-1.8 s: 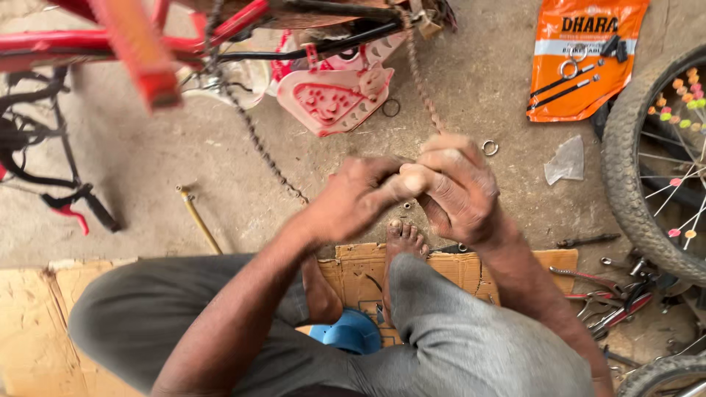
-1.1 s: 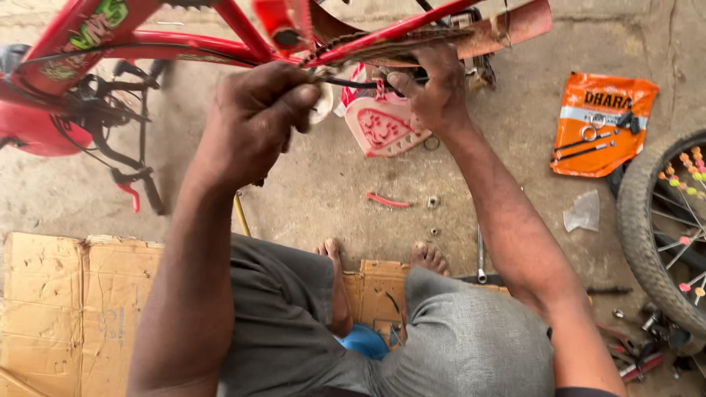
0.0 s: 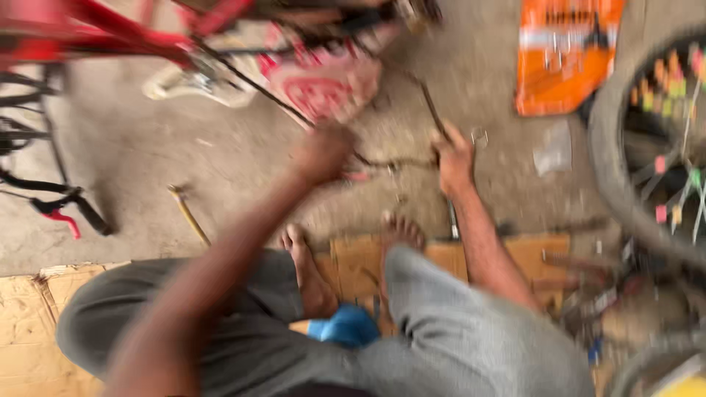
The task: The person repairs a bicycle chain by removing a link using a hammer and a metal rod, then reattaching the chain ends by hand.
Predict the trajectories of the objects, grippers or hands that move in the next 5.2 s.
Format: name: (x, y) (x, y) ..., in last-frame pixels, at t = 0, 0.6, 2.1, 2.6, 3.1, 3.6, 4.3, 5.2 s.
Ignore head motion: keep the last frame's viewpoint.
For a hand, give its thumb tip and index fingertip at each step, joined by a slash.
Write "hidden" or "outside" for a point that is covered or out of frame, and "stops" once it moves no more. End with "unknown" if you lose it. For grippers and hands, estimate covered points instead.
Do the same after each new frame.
rusty bicycle chain: (381, 163) (388, 197) (397, 107) (386, 99) (394, 120) (398, 136) (402, 125) (412, 119)
wooden-handled hammer: hidden hidden hidden hidden (533, 331) (530, 331) (464, 217) (434, 132)
left hand: (341, 150)/(347, 142) (338, 195)/(329, 193) (299, 110)/(264, 108) (363, 151)/(353, 139) (364, 149)/(356, 143) (359, 159)/(355, 144) (381, 131)/(385, 128) (402, 131)/(399, 129)
right hand: (431, 134)/(431, 124) (433, 114)/(435, 104) (469, 116)/(470, 104) (400, 135)/(404, 126) (427, 197)/(431, 189) (492, 322)/(519, 324) (458, 240)/(475, 220) (426, 169)/(442, 161)

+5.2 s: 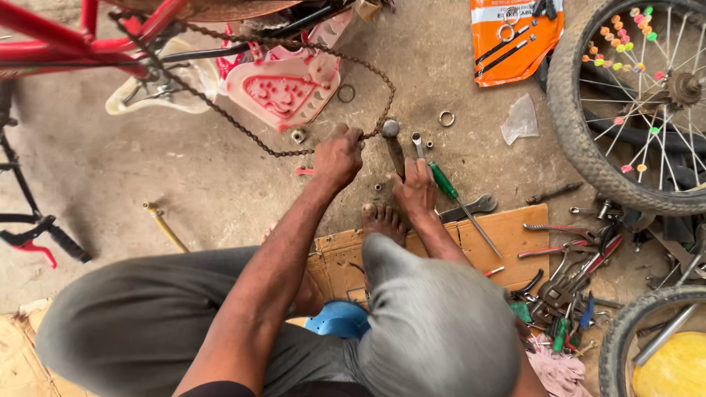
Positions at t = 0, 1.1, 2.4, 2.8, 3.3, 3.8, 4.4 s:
rusty bicycle chain: (370, 132) (369, 158) (347, 207) (349, 190) (346, 170) (352, 131) (352, 142)
wooden-handled hammer: (394, 143) (410, 137) (410, 137) (410, 137) (409, 141) (362, 147) (360, 158)
left hand: (361, 144)/(359, 143) (365, 166)/(366, 161) (340, 213)/(338, 210) (337, 198)/(337, 196) (321, 175)/(327, 175) (338, 146)/(340, 149) (356, 152)/(352, 153)
right hand: (392, 178)/(405, 169) (381, 171)/(376, 154) (366, 209)/(356, 202) (370, 184)/(363, 173) (395, 160)/(416, 149) (365, 170)/(373, 152) (374, 148)/(361, 143)

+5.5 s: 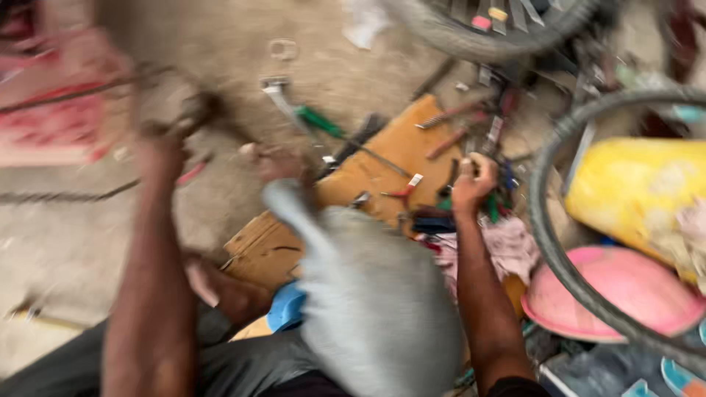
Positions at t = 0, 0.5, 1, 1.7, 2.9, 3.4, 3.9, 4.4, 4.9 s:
rusty bicycle chain: (149, 75) (184, 73) (164, 91) (169, 73) (224, 83) (229, 86) (225, 77) stops
steel claw hammer: (577, 160) (577, 160) (577, 160) (605, 176) (621, 200) (520, 171) (404, 137) (294, 129) (255, 121)
loose black bicycle tire: (629, 221) (648, 237) (653, 247) (583, 189) stops
left hand: (183, 131)/(182, 137) (199, 127)/(197, 132) (174, 134)/(174, 140) (201, 126)/(192, 131) (231, 131)/(226, 132) (231, 136)/(229, 140) (227, 129)/(229, 132) (232, 133)/(238, 136) (227, 135)/(234, 138)
right hand: (466, 165)/(470, 160) (538, 136)/(540, 132) (533, 185)/(540, 184) (565, 199)/(606, 203) (411, 166)/(435, 141) (270, 163)/(284, 134) (324, 181)/(331, 154) (306, 154)/(297, 148) (278, 144)/(277, 116)

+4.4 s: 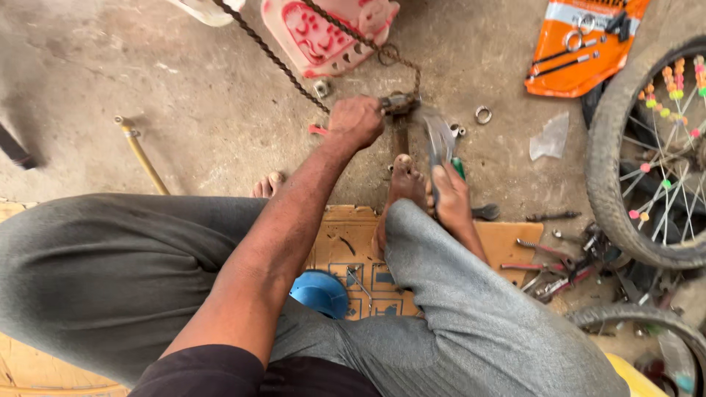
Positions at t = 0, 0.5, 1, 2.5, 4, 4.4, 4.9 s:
rusty bicycle chain: (408, 68) (405, 64) (407, 67) (385, 55) (393, 63) (359, 136) (389, 94)
steel claw hammer: (439, 149) (418, 123) (422, 124) (455, 181) stops
left hand: (373, 113)/(371, 116) (367, 111)/(366, 116) (370, 113)/(368, 113) (359, 100)/(348, 98) (388, 121)/(387, 112) (390, 89)/(391, 81) (365, 81)/(364, 78)
right hand: (433, 175)/(423, 163) (419, 152)/(431, 129) (417, 151)/(427, 130) (562, 259)/(566, 258) (390, 124)/(387, 125) (378, 129)/(382, 129) (391, 120)/(395, 121)

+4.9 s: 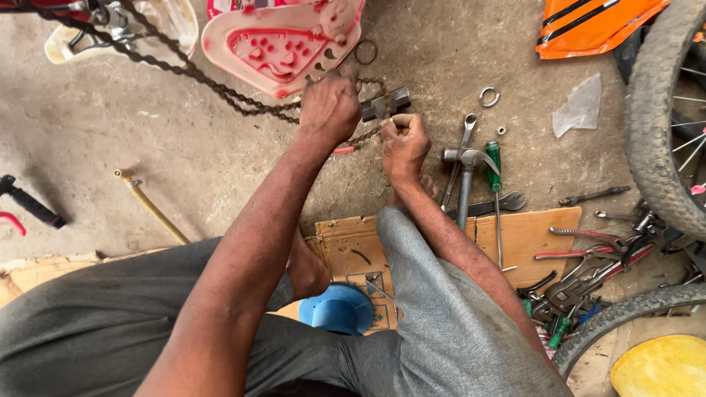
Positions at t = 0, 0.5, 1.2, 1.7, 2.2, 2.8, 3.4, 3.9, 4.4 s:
steel claw hammer: (467, 182) (467, 182) (467, 182) (467, 182) (467, 182) (467, 182) (469, 183) (439, 135) (452, 135)
small metal nut: (392, 121) (364, 139) (342, 119) (344, 115) (357, 117) (359, 108) (324, 100) stops
left hand: (351, 84)/(351, 79) (362, 79)/(358, 88) (366, 84)/(363, 87) (367, 83)/(363, 88) (365, 82)/(361, 85) (367, 84)/(364, 86) (364, 80)/(362, 85) (355, 90)/(370, 72) (358, 85)/(366, 88)
right hand: (388, 120)/(393, 120) (391, 127)/(392, 128) (396, 112)/(394, 112) (390, 116)/(399, 108) (406, 116)/(407, 115) (393, 116)/(399, 111) (455, 195)/(468, 195) (429, 165)/(437, 146) (447, 153)/(455, 136)

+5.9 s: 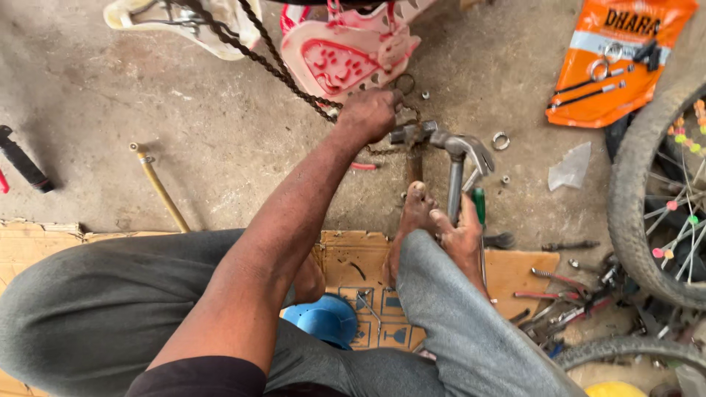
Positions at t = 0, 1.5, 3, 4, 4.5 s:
rusty bicycle chain: (414, 119) (414, 122) (402, 118) (345, 101) (360, 261)
steel claw hammer: (457, 171) (483, 161) (476, 169) (471, 174) (471, 174)
left hand: (395, 109)/(394, 108) (388, 110)/(387, 114) (386, 106)/(389, 108) (397, 138)/(393, 126) (398, 330)/(429, 287)
right hand: (439, 214)/(454, 195) (466, 189)/(483, 168) (466, 192)/(484, 170) (476, 186)/(484, 177) (442, 288)/(393, 268)

